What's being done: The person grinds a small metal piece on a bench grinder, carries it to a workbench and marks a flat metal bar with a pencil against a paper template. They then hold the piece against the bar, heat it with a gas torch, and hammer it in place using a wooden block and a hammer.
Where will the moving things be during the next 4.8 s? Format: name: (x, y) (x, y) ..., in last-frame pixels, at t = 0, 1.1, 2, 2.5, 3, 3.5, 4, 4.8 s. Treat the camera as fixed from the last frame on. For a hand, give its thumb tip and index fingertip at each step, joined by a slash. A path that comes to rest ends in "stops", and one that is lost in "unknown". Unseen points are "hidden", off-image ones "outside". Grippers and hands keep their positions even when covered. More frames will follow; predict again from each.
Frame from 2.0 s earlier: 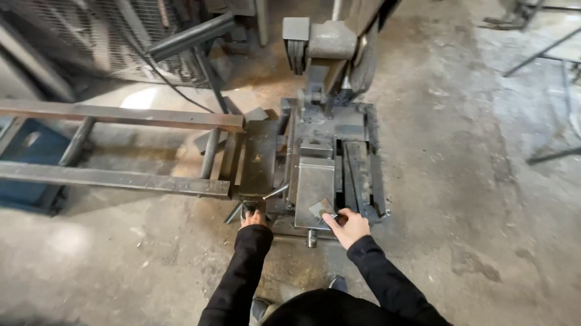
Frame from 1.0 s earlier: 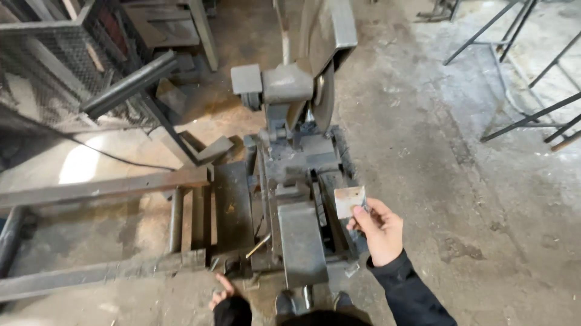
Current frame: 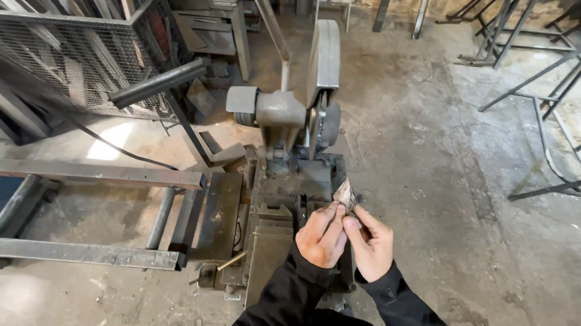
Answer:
small square metal plate: (344, 196) (314, 174) (312, 173) (312, 172) (312, 172) (333, 184) (331, 180) (314, 169)
left hand: (345, 220)/(344, 206) (313, 188)/(317, 180) (313, 189)/(313, 182) (314, 187)/(314, 180) (311, 187)/(312, 179) (336, 201)/(335, 194) (333, 202)/(330, 187) (315, 185)/(313, 173)
right hand: (347, 226)/(350, 206) (310, 183)/(312, 172) (307, 184)/(310, 173) (309, 182)/(312, 171) (309, 181)/(310, 171) (341, 205)/(340, 202) (331, 205)/(331, 184) (306, 197)/(316, 163)

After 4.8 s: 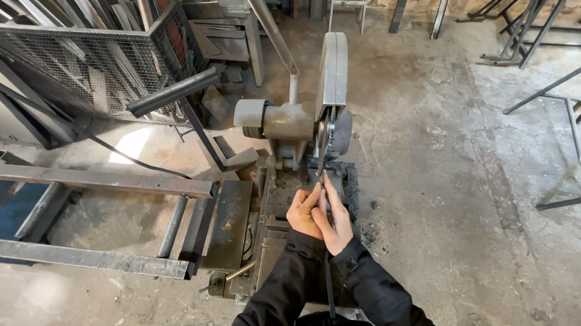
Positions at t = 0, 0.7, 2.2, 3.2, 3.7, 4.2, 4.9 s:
small square metal plate: (322, 181) (321, 183) (323, 180) (342, 205) (353, 212) (334, 191) (321, 184)
left hand: (323, 197)/(321, 185) (324, 201)/(321, 190) (329, 197)/(325, 187) (348, 232)/(345, 225) (359, 235)/(326, 225) (337, 199)/(332, 213) (325, 188)/(322, 196)
right hand: (313, 211)/(324, 175) (312, 222)/(322, 179) (313, 219)/(326, 176) (352, 234)/(354, 211) (372, 226)/(369, 213) (343, 220)/(332, 201) (320, 218)/(324, 182)

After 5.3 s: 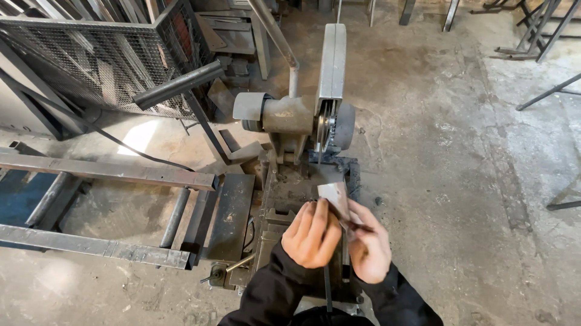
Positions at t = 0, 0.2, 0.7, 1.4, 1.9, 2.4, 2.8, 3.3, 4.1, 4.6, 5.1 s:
small square metal plate: (334, 199) (343, 205) (348, 213) (371, 204) (420, 281) outside outside outside hidden hidden hidden
left hand: (334, 216)/(331, 213) (349, 225)/(345, 224) (349, 240)/(349, 233) (227, 286)/(215, 276) (201, 283)/(198, 278) outside outside outside unknown
right hand: (356, 233)/(345, 201) (360, 231)/(357, 207) (367, 233)/(365, 214) (386, 218)/(388, 205) (440, 302)/(438, 287) outside outside outside unknown

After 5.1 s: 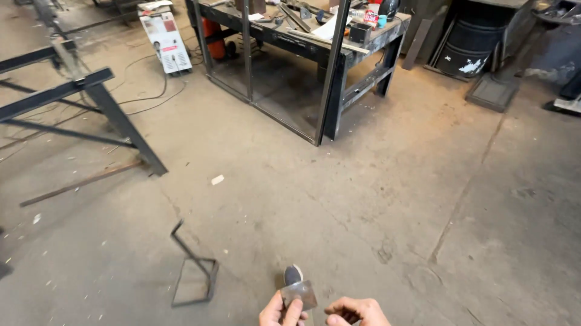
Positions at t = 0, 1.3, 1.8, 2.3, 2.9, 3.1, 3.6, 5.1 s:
small square metal plate: (299, 296) hidden hidden (263, 28) (265, 22) (267, 21) (276, 7) outside
large creased paper sheet: (329, 29) (334, 25) outside (327, 43) (312, 7) (300, 13) stops
smaller white paper sheet: hidden hidden (318, 15) (320, 7) outside (316, 2) (300, 11) (300, 11)
dark metal rod: hidden hidden hidden hidden hidden (323, 25) (327, 38) outside
right hand: (331, 317)/(331, 316) (339, 43)/(352, 47) (305, 13)/(305, 10) (331, 45)/(336, 49) (323, 4)/(325, 2) (331, 15)/(339, 9) (324, 43)/(331, 46) outside

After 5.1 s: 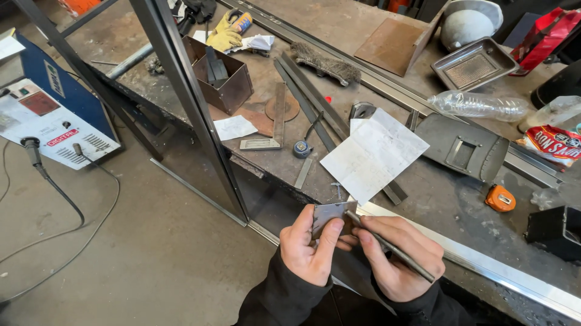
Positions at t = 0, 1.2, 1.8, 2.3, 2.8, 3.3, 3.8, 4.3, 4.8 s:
small square metal plate: (333, 218) (331, 229) (298, 219) (247, 190) (234, 177) (242, 176) (239, 181) (239, 181) (206, 150)
dark metal rod: (390, 246) (414, 228) (432, 165) stops
thin silver-blue rod: (340, 192) (340, 192) (340, 192) (321, 184) (275, 199) (267, 192) (281, 203) (293, 200) (305, 176)
left hand: (340, 224)/(338, 220) (334, 234)/(334, 227) (299, 224)/(301, 214) (246, 192)/(251, 188) (238, 182)/(237, 179) (241, 185)/(240, 174) (241, 178)/(232, 173) (245, 174)/(235, 174) (212, 155)/(207, 143)
right hand: (360, 236)/(365, 221) (389, 213)/(389, 222) (359, 199)/(364, 200) (327, 203)/(325, 210) (288, 220)/(291, 228) (280, 207)/(275, 186) (290, 205)/(279, 226) (290, 203)/(286, 197) (306, 184)/(307, 177)

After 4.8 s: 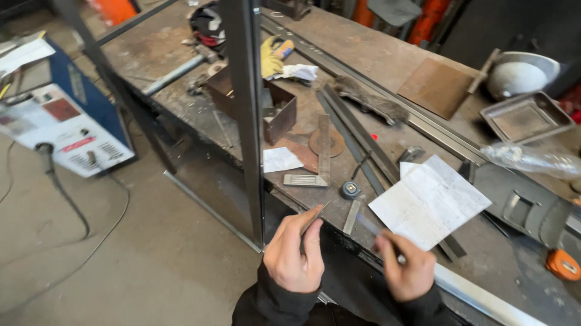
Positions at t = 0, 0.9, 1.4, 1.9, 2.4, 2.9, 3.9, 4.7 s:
small square metal plate: (314, 218) outside outside outside outside outside outside outside
left hand: (318, 223)/(317, 211) outside/(67, 311) outside outside outside outside outside outside
right hand: (380, 242)/(379, 233) (185, 267)/(183, 269) outside outside outside outside outside outside

